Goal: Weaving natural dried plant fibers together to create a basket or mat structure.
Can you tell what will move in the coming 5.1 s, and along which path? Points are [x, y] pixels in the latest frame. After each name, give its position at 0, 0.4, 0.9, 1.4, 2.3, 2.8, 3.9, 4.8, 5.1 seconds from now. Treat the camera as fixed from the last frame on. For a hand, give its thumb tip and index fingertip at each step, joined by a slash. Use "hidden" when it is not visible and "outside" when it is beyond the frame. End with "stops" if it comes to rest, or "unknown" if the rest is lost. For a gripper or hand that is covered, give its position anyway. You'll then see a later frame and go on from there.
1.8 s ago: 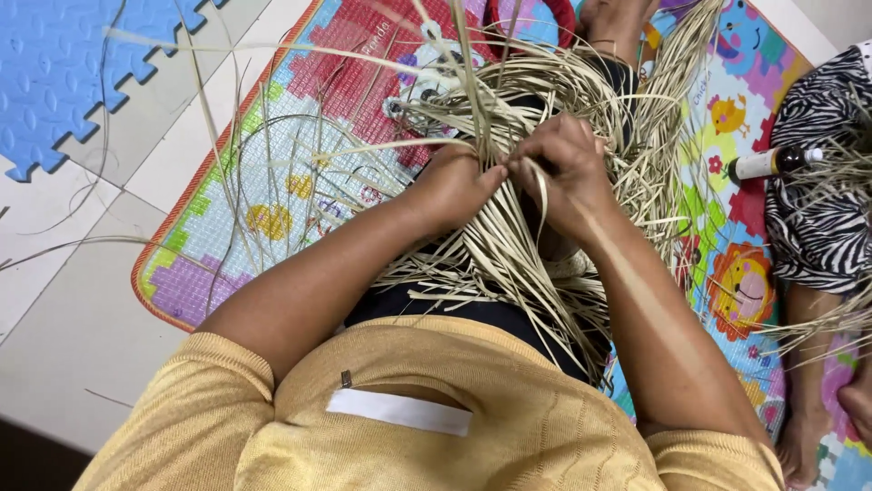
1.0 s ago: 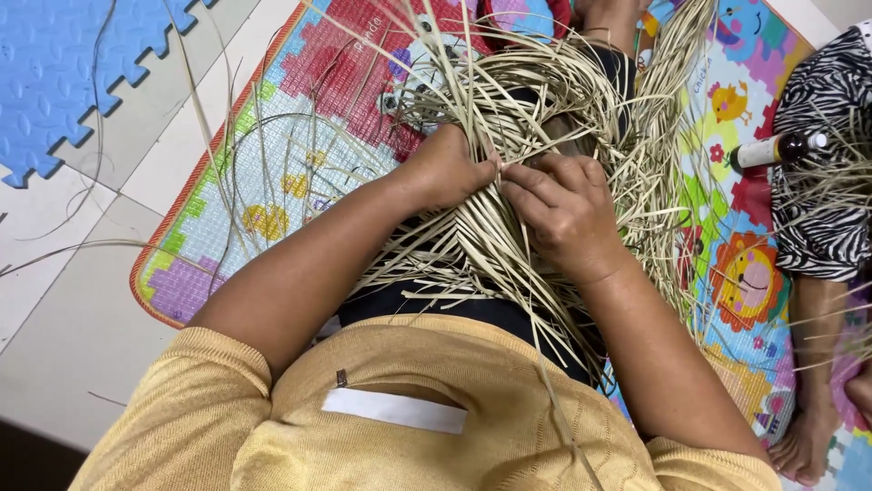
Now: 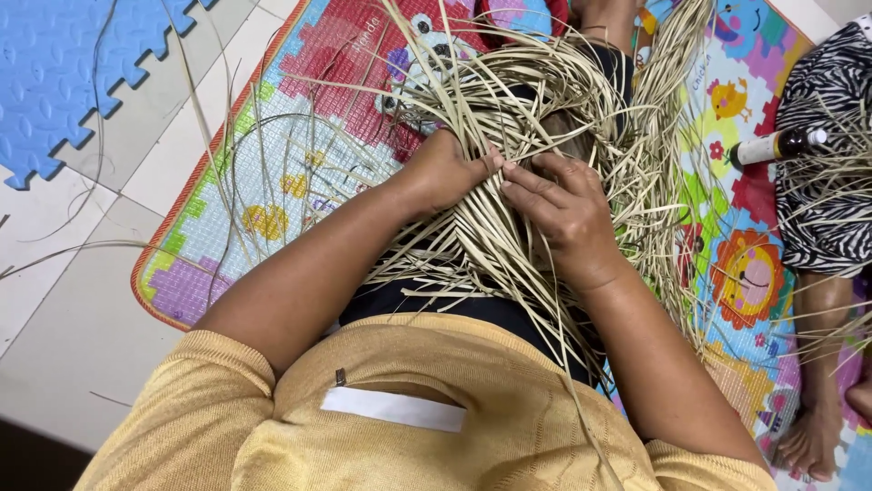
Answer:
left hand: [502, 165]/[473, 180] [506, 163]/[473, 179] [493, 165]/[482, 175] [499, 178]/[485, 190] [496, 171]/[477, 179] [495, 169]/[486, 190] [513, 184]/[494, 176] [435, 136]/[425, 152] [482, 187]/[462, 198]
right hand: [511, 195]/[506, 187] [511, 197]/[503, 193] [521, 194]/[510, 192] [510, 164]/[509, 164] [520, 184]/[517, 182] [499, 118]/[499, 127] [518, 186]/[507, 159] [541, 245]/[522, 249] [501, 197]/[525, 203]

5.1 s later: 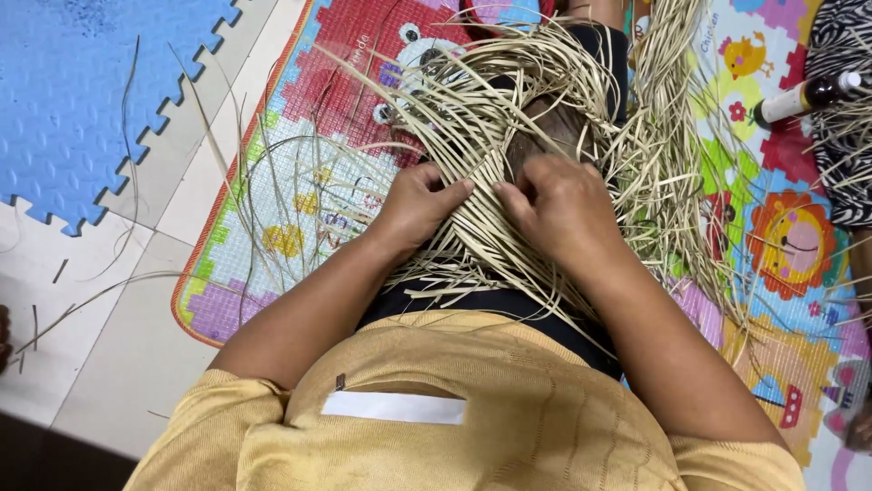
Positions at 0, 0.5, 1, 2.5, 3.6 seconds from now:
left hand: [477, 186]/[460, 199] [470, 187]/[469, 188] [473, 194]/[473, 192] [471, 198]/[466, 202] [473, 188]/[474, 186]
right hand: [500, 193]/[525, 196] [515, 207]/[530, 176] [499, 187]/[483, 189] [457, 183]/[457, 170] [497, 164]/[491, 164]

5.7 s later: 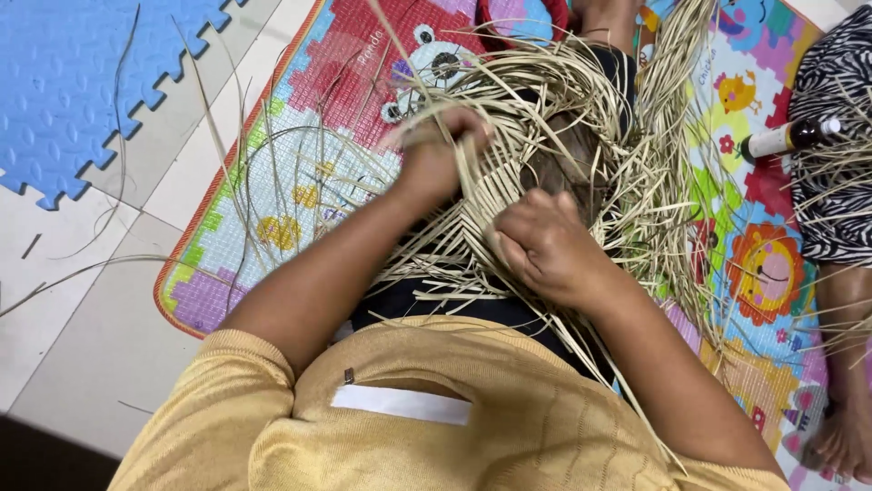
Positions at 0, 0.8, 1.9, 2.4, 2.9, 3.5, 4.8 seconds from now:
partly woven fiber basket on a wooden form: [545, 170] [529, 175] [527, 179] [530, 179] [529, 175] [530, 178] [527, 182]
left hand: [480, 126]/[479, 127] [450, 210]/[454, 209] [449, 208]/[455, 206] [462, 204]/[464, 201] [456, 196]/[460, 203] [458, 199]/[461, 198] [318, 80]/[349, 108]
right hand: [500, 236]/[497, 243] [489, 215]/[493, 208] [466, 215]/[466, 217] [478, 190]/[470, 194] [494, 210]/[475, 217] [483, 193]/[472, 192] [474, 268]/[482, 271]

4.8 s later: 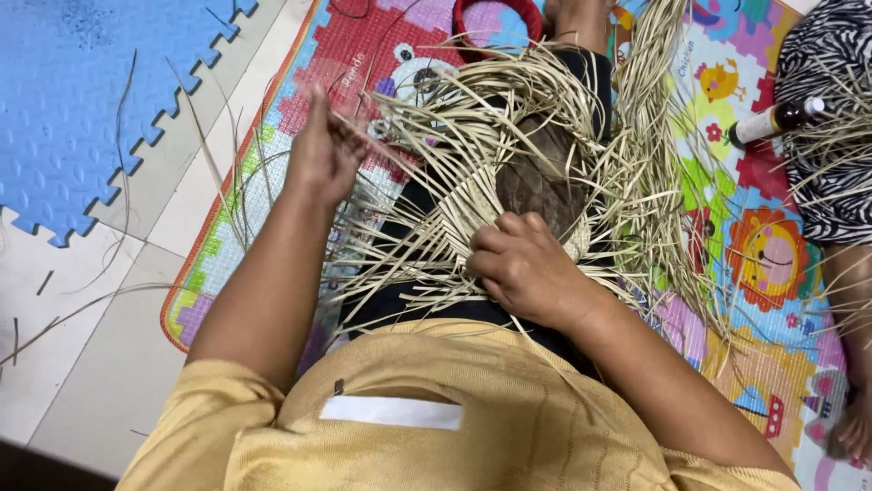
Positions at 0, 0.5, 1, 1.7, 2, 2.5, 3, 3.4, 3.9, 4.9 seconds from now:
partly woven fiber basket on a wooden form: [526, 181] [526, 182] [528, 171] [529, 174] [521, 174] [510, 175] [511, 177] [534, 177] [567, 180] [494, 198]
left hand: [318, 93]/[348, 119] [416, 178]/[412, 186] [517, 222]/[549, 197] [525, 243]/[514, 244] [504, 240]/[500, 241] [498, 233]/[492, 238] [499, 238]/[491, 242] [499, 248]/[487, 250] [555, 268]/[567, 234] [450, 268]/[445, 283]
right hand: [476, 269]/[485, 272] [526, 198]/[535, 182] [539, 244]/[533, 234] [616, 274]/[599, 275] [625, 280]/[613, 280] [633, 295]/[625, 293] [620, 294]/[609, 288] [719, 277]/[710, 276] [585, 263]/[575, 257] [532, 286]/[527, 277]

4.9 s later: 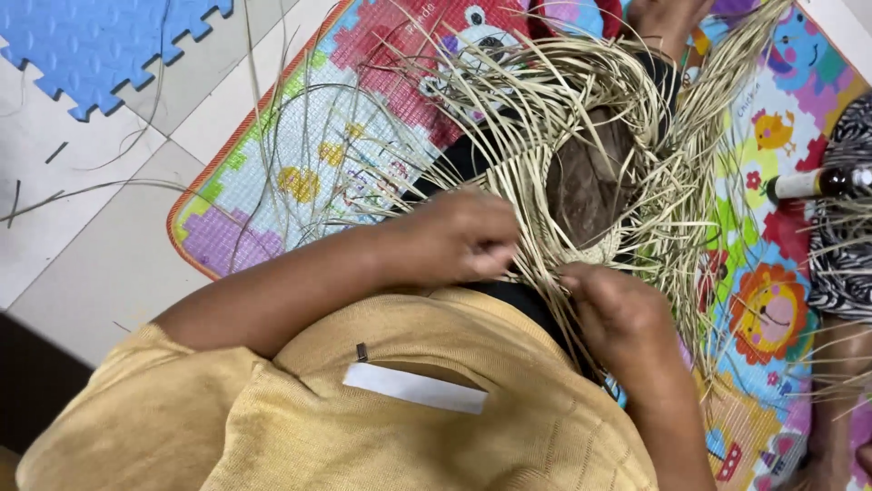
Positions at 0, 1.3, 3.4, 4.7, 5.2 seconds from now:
partly woven fiber basket on a wooden form: [572, 184] [631, 163] [631, 163] [603, 170] [586, 163]
left hand: [502, 246]/[493, 260] [271, 134]/[273, 141] [476, 99]/[483, 98] [563, 267]/[551, 257] [410, 197]/[408, 215]
right hand: [574, 283]/[571, 273] [651, 304]/[649, 302] [772, 313]/[762, 319] [606, 261]/[599, 258] [696, 327]/[692, 323]

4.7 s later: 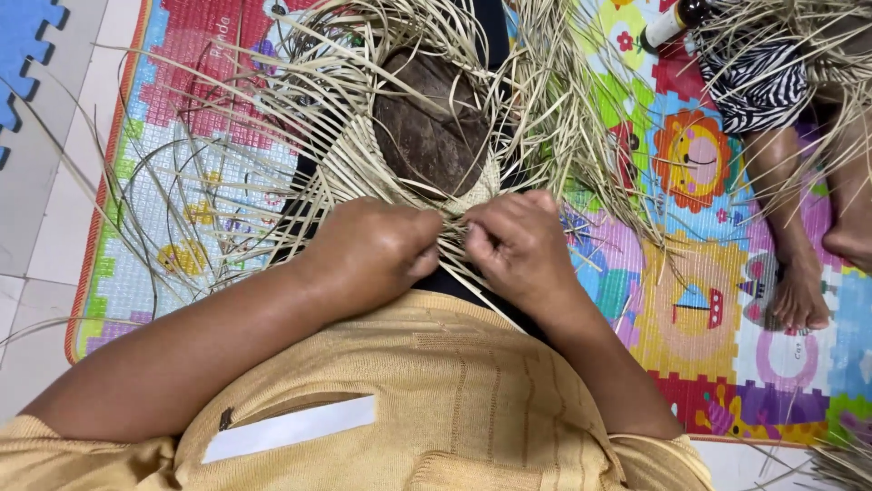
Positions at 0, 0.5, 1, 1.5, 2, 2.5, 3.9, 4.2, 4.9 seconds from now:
single long dried fiber strip: hidden hidden [385, 295] [544, 139] [504, 113] [511, 134] [262, 206] [313, 174] [345, 156]
left hand: [432, 248]/[416, 243] [254, 245]/[256, 266] [127, 218]/[118, 236] [523, 139]/[530, 136] [501, 126]/[509, 133] [471, 158]/[452, 168] [282, 253]/[288, 257] [262, 193]/[267, 201] [326, 180]/[336, 174]
right hand: [474, 222]/[467, 221] [628, 225]/[624, 223] [697, 244]/[686, 242] [596, 153]/[589, 139] [517, 120]/[511, 113] [678, 98]/[684, 85] unknown

